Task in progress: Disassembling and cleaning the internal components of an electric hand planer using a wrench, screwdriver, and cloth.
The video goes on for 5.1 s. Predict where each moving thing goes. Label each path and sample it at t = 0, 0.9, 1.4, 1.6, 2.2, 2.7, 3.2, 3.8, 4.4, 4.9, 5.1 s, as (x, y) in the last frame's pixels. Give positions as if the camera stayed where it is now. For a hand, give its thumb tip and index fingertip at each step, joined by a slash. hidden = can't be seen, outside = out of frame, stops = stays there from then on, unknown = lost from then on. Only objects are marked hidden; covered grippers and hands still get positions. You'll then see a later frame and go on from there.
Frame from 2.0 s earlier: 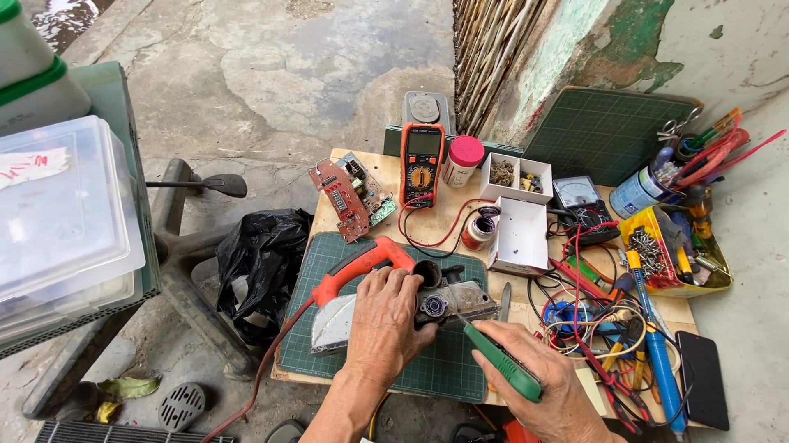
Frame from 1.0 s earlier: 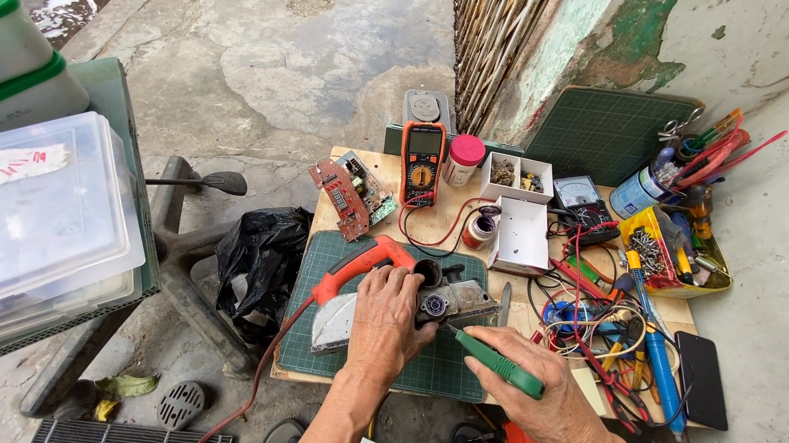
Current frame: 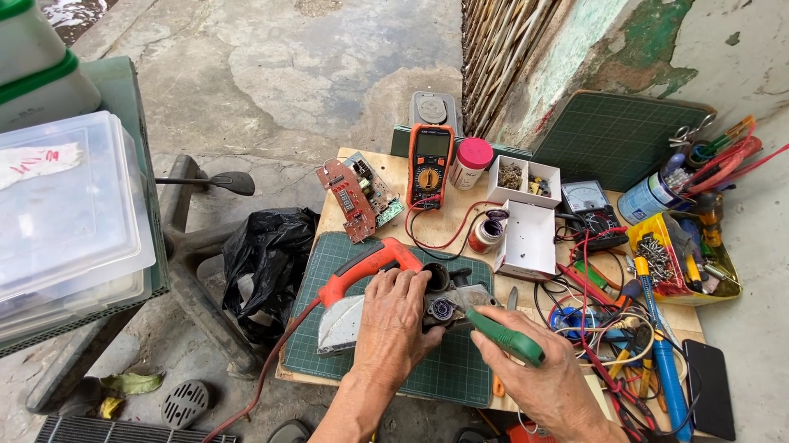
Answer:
green utility knife: (498, 332) (481, 338) (537, 338) (537, 340) (476, 368) (471, 368) (527, 343) (520, 337) (478, 367) (488, 367) (476, 357)
left hand: (437, 330)/(429, 276) (438, 333)/(427, 259) stops
right hand: (476, 341)/(473, 309) (462, 348)/(456, 312) (517, 340)/(512, 313) (522, 343)/(513, 316) (484, 396)/(469, 361) (471, 433)/(461, 366) (521, 344)/(505, 324) (519, 335)/(503, 328) (478, 408)/(465, 359) (482, 434)/(478, 364) (487, 402)/(470, 372)

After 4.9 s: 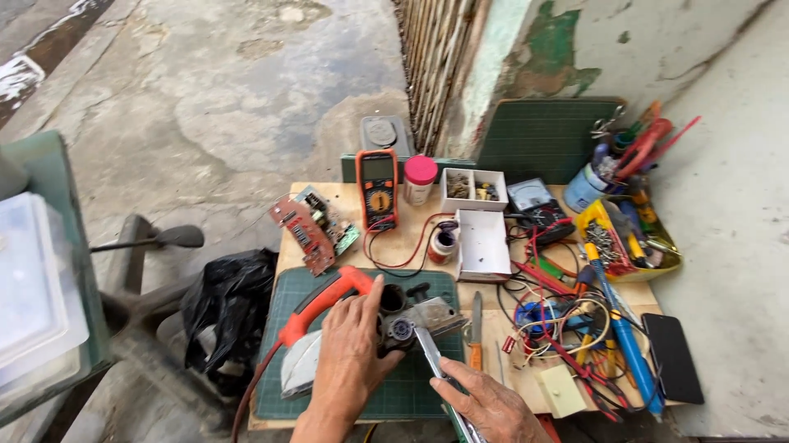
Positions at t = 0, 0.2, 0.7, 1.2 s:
green utility knife: (443, 381) (432, 373) (680, 375) (442, 234)
left hand: (401, 355)/(379, 278) (401, 358)/(377, 278) (422, 346)/(382, 268) (450, 336)/(433, 298)
right hand: outside/(434, 380) (446, 416)/(428, 389) (622, 425)/(649, 349) (469, 251)/(437, 206)

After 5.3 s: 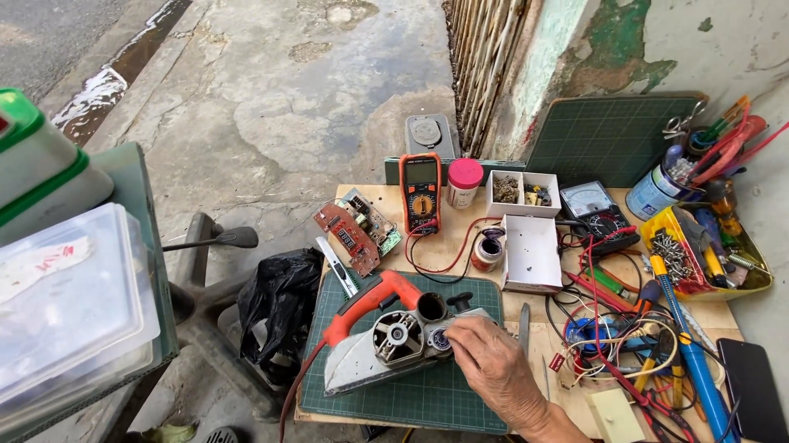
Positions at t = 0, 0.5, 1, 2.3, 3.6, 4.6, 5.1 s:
right hand: (454, 337)/(447, 333) (449, 349)/(441, 342) (454, 362)/(441, 333) (450, 329)/(463, 311) (441, 328)/(463, 313) (462, 333)/(472, 301) (452, 337)/(471, 299)

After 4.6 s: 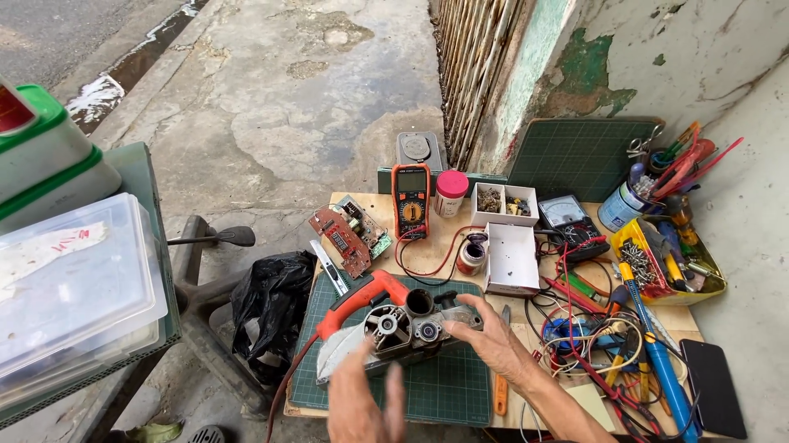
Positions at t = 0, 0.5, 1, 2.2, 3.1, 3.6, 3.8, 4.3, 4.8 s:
left hand: (397, 368)/(368, 338) (400, 351)/(368, 306) (401, 350)/(368, 308) (406, 355)/(370, 308) (395, 356)/(368, 304) (373, 358)/(351, 305) (363, 361)/(333, 307) (353, 360)/(324, 316) (353, 343)/(324, 310)
right hand: (446, 322)/(456, 297) (437, 329)/(455, 297) (441, 358)/(430, 320) (446, 359)/(428, 333) (486, 363)/(473, 335) (523, 336)/(514, 302) (604, 334)/(589, 287) (456, 336)/(454, 305) (469, 338)/(476, 302)

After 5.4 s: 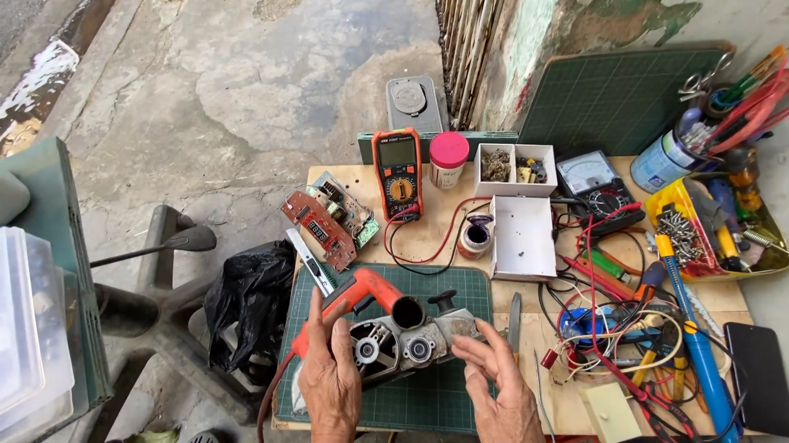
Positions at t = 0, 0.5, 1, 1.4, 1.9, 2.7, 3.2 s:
left hand: (339, 326)/(312, 292) (339, 329)/(316, 292) (339, 333)/(315, 295) (338, 336)/(315, 298) (300, 355)/(280, 317) (331, 421)/(291, 379) (338, 442)/(294, 387)
right hand: (475, 368)/(478, 321) (470, 381)/(475, 331) (469, 383)/(472, 331) (470, 381)/(473, 332) (461, 381)/(469, 330) (447, 387)/(454, 330) (441, 394)/(454, 333)

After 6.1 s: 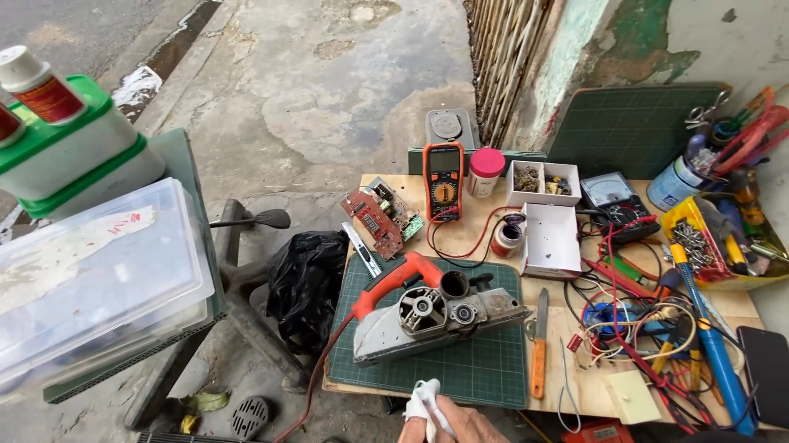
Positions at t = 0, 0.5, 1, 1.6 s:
white cloth: (425, 404) (458, 375) (450, 306) (459, 299)
right hand: (420, 430)/(428, 404) (477, 399)/(468, 381) (463, 335)/(452, 307) (471, 334)/(464, 300)

